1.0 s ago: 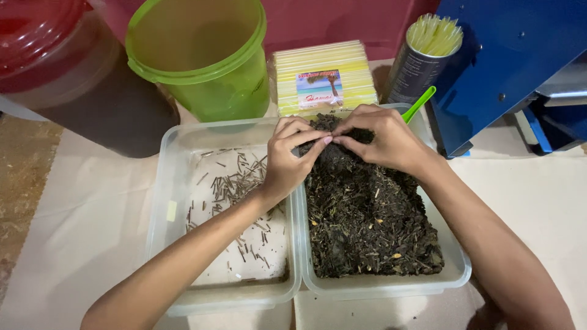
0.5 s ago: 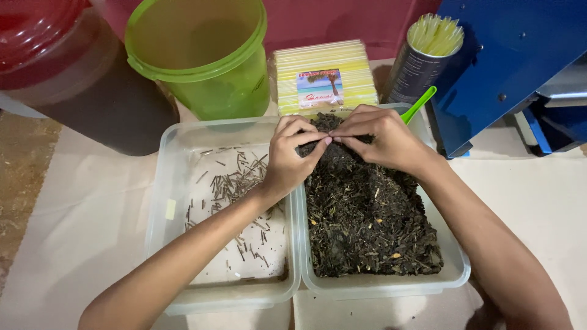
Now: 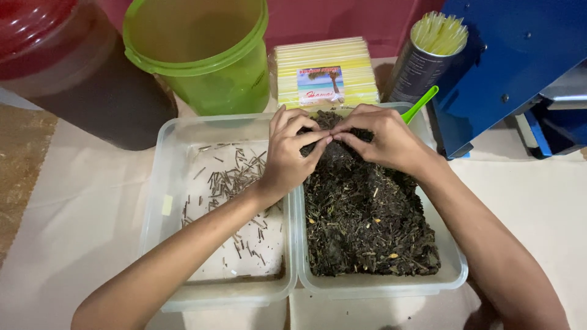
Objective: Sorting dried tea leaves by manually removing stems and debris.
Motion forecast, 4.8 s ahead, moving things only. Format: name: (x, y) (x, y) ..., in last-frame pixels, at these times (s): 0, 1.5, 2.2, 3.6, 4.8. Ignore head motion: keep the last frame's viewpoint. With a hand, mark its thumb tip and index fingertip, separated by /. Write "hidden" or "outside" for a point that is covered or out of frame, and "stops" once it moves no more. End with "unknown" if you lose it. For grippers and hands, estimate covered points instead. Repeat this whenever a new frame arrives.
small brown tea stem: (331, 136) (256, 173) hidden hidden hidden
left hand: (329, 137)/(329, 133) (248, 186)/(252, 175) (315, 154)/(315, 140) (326, 128)/(327, 122) (327, 131)/(331, 120)
right hand: (337, 139)/(335, 134) (277, 176)/(261, 172) (352, 139)/(349, 129) (340, 138)/(333, 134) (354, 138)/(348, 133)

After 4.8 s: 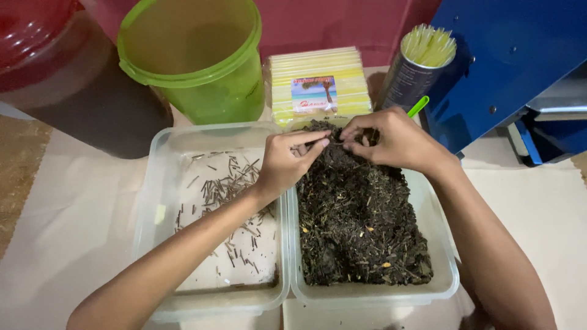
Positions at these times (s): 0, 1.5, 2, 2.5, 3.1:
thin brown tea stem: (335, 143) (318, 123) (319, 131) (322, 135) (322, 137)
left hand: (325, 141)/(329, 130) (313, 129)/(318, 129) (317, 133)/(320, 134) (321, 137)/(323, 135) (323, 142)/(325, 140)
right hand: (352, 147)/(345, 143) (363, 126)/(350, 117) (334, 146)/(321, 138) (339, 149)/(336, 145) (348, 144)/(340, 135)

